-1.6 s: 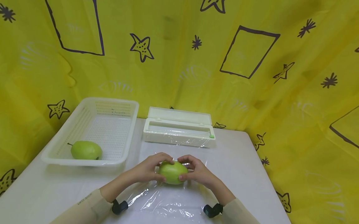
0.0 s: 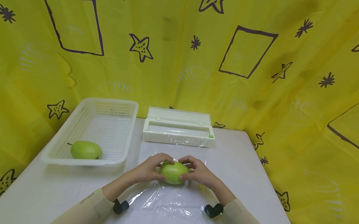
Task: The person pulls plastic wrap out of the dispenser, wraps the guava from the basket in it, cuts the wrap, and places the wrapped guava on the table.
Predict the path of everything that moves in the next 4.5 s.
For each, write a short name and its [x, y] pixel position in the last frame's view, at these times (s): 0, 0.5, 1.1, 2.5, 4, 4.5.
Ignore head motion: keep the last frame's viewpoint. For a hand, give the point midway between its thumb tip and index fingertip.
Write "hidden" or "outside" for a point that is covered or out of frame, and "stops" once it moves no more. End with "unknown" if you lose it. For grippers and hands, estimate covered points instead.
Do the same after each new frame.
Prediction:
clear plastic wrap sheet: [169, 187] [169, 187] [169, 187] [169, 187] [173, 180] [173, 173]
left hand: [173, 172] [174, 172] [173, 170] [138, 212] [135, 195] [138, 183]
right hand: [181, 170] [183, 168] [182, 165] [201, 219] [207, 206] [209, 195]

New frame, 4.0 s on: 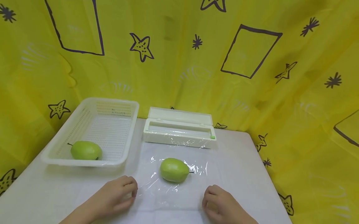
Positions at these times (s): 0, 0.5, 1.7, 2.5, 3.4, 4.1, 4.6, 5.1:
clear plastic wrap sheet: [173, 182] [173, 175] [175, 163] stops
left hand: [135, 197] [137, 185] [141, 163] [142, 153] [143, 159] [146, 159] [171, 189] [181, 175]
right hand: [208, 209] [210, 198] [212, 174] [204, 163] [200, 167] stops

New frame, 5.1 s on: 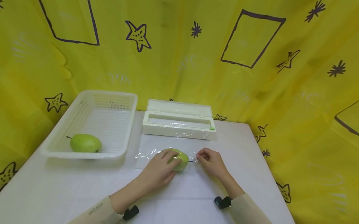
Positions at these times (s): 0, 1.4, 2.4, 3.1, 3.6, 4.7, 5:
left hand: [181, 167] [181, 159] [169, 179] [170, 158] [170, 151] [157, 149] [163, 161]
right hand: [200, 157] [201, 145] [176, 160] [176, 162] [174, 163] [175, 162] [176, 160]

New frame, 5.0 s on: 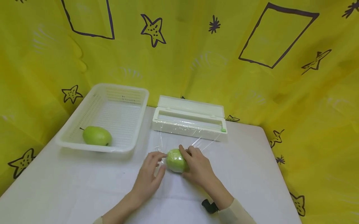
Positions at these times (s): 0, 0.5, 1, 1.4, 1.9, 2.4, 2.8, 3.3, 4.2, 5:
green guava: [179, 161] [182, 159] [183, 158] [182, 159] [181, 160] [179, 158] [181, 157] [180, 155] [182, 152] [181, 151]
clear plastic wrap sheet: [179, 154] [183, 152] [183, 152] [183, 153] [182, 154] [180, 152] [182, 151] [181, 150] [183, 148] [182, 147]
left hand: [171, 160] [185, 160] [183, 159] [183, 159] [182, 159] [181, 157] [182, 157] [182, 157] [183, 153] [182, 150]
right hand: [184, 160] [187, 160] [190, 156] [186, 161] [182, 162] [181, 160] [185, 158] [185, 157] [187, 153] [185, 150]

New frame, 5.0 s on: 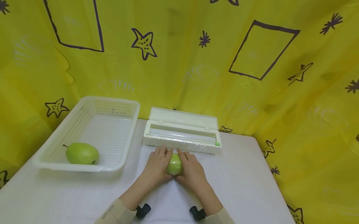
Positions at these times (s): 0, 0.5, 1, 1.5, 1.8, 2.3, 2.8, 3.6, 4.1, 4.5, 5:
green guava: [174, 164] [174, 164] [174, 160] [173, 153] [174, 152] [175, 151] stops
clear plastic wrap sheet: [175, 160] [175, 160] [174, 157] [174, 152] [174, 150] [175, 150] stops
left hand: [175, 164] [174, 165] [174, 162] [173, 154] [172, 152] [172, 151] [176, 155] [175, 151] stops
right hand: [178, 163] [180, 167] [180, 162] [180, 156] [180, 153] stops

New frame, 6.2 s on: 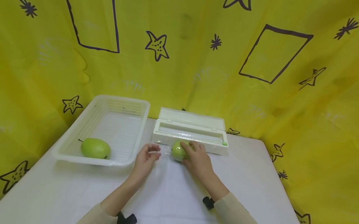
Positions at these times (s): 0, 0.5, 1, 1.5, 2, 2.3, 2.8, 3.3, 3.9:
clear plastic wrap sheet: [178, 150] [180, 150] [180, 149] [181, 149] [181, 148] [184, 150] stops
right hand: [185, 153] [183, 152] [182, 152] [183, 151] [185, 151] [196, 153] [195, 155] [196, 152] [202, 155]

